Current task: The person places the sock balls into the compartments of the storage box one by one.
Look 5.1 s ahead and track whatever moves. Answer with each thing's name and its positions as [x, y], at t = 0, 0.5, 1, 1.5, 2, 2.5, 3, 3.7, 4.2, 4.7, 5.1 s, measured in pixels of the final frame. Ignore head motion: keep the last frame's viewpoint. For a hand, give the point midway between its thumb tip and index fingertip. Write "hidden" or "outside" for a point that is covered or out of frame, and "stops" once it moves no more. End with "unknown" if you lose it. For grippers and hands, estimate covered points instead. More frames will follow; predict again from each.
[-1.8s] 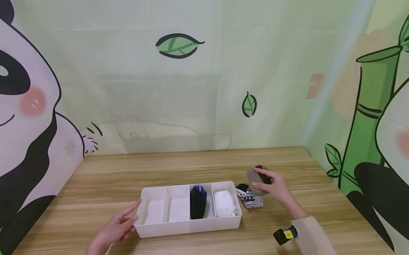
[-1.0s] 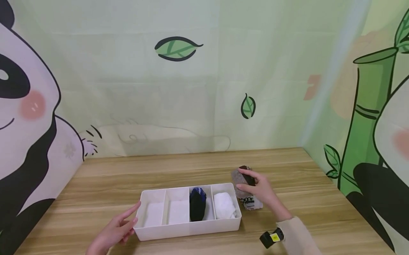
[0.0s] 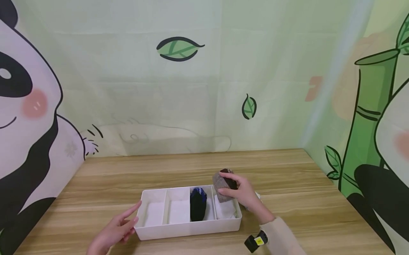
brown and gray sock ball: [224, 185] [215, 186] [203, 189] [189, 192] [181, 196] [179, 207] stops
right hand: [216, 177] [209, 178] [198, 180] [184, 183] [178, 189] [182, 191] [188, 189] [205, 184] [217, 184] [228, 183] [233, 184]

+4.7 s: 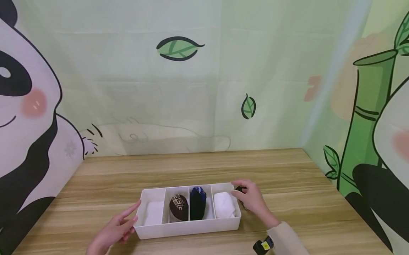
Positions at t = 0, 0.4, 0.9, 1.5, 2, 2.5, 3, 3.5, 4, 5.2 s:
black and white lettered sock ball: [242, 193] [242, 193] [242, 193] [242, 193] [247, 197] [247, 199] [248, 202] [247, 200] [249, 191] [232, 180]
right hand: [227, 183] [232, 184] [237, 184] [239, 187] [238, 190] [236, 191] [237, 193] [239, 188] [244, 179] [232, 171]

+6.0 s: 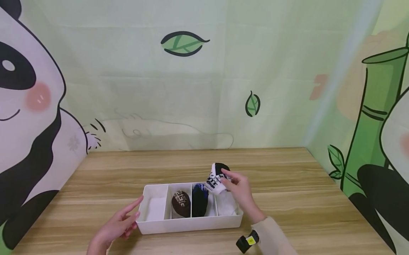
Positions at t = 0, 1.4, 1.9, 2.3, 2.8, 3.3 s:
black and white lettered sock ball: [218, 179] [188, 187] [177, 191] [169, 193] [160, 197] [157, 203]
right hand: [218, 171] [192, 176] [182, 180] [174, 181] [166, 187] [164, 191]

